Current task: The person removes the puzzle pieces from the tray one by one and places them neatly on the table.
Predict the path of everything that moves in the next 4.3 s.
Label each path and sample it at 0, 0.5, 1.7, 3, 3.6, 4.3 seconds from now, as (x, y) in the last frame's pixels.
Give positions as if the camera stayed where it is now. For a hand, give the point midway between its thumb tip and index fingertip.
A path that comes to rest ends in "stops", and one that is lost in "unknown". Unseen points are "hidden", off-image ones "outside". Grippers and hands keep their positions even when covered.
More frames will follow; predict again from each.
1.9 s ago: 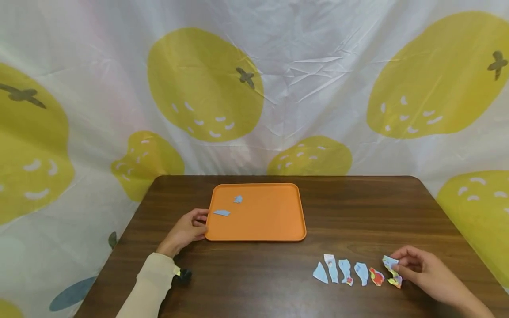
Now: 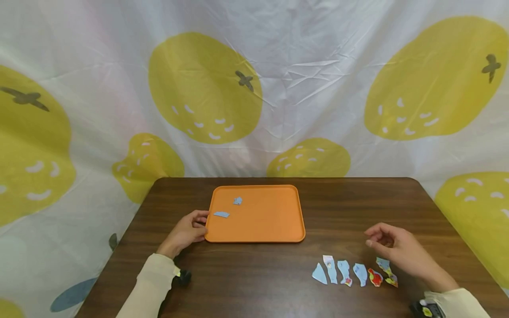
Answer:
right hand: (362, 234) (345, 226) (290, 212) (245, 198) stops

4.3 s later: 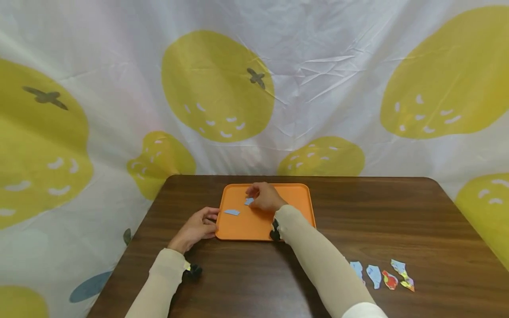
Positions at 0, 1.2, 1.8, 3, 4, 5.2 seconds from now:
small jagged blue puzzle piece: (249, 201) (248, 205) (250, 202) (268, 206) (291, 217) (341, 235)
right hand: (251, 198) (249, 200) (251, 200) (269, 202) (293, 212) (338, 228)

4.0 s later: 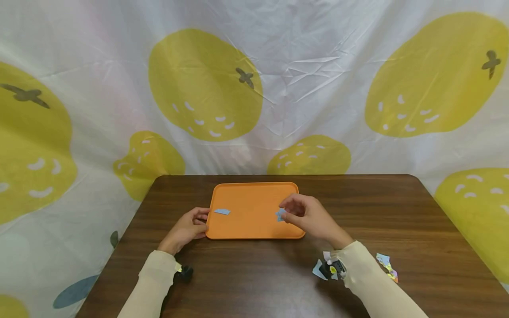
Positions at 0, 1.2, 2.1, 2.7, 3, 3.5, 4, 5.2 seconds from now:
small jagged blue puzzle piece: (281, 215) (328, 231) (366, 249) (386, 255) (396, 258) (403, 266) hidden (403, 274)
right hand: (282, 209) (325, 224) (362, 241) (382, 246) (391, 249) (398, 257) unknown

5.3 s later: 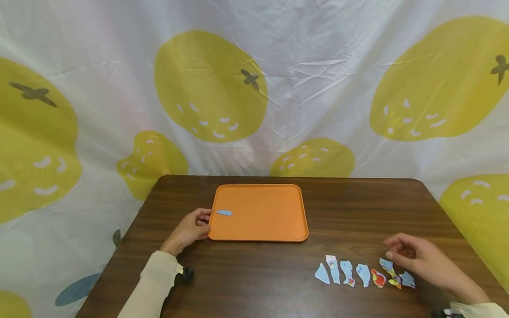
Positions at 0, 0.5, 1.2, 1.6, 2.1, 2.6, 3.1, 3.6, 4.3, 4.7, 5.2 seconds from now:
right hand: (380, 244) (361, 233) (337, 222) (321, 218) (303, 209) (281, 203) (265, 195) (250, 190) (235, 196) (231, 206) (230, 209)

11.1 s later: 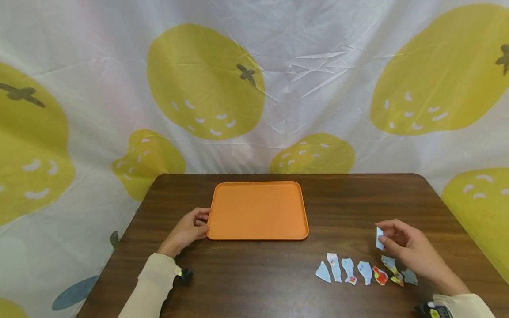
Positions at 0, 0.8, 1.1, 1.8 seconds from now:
narrow tapered blue puzzle piece: (380, 238) (415, 256) (425, 266) (424, 273)
right hand: (373, 229) (406, 243) (413, 251) (413, 259)

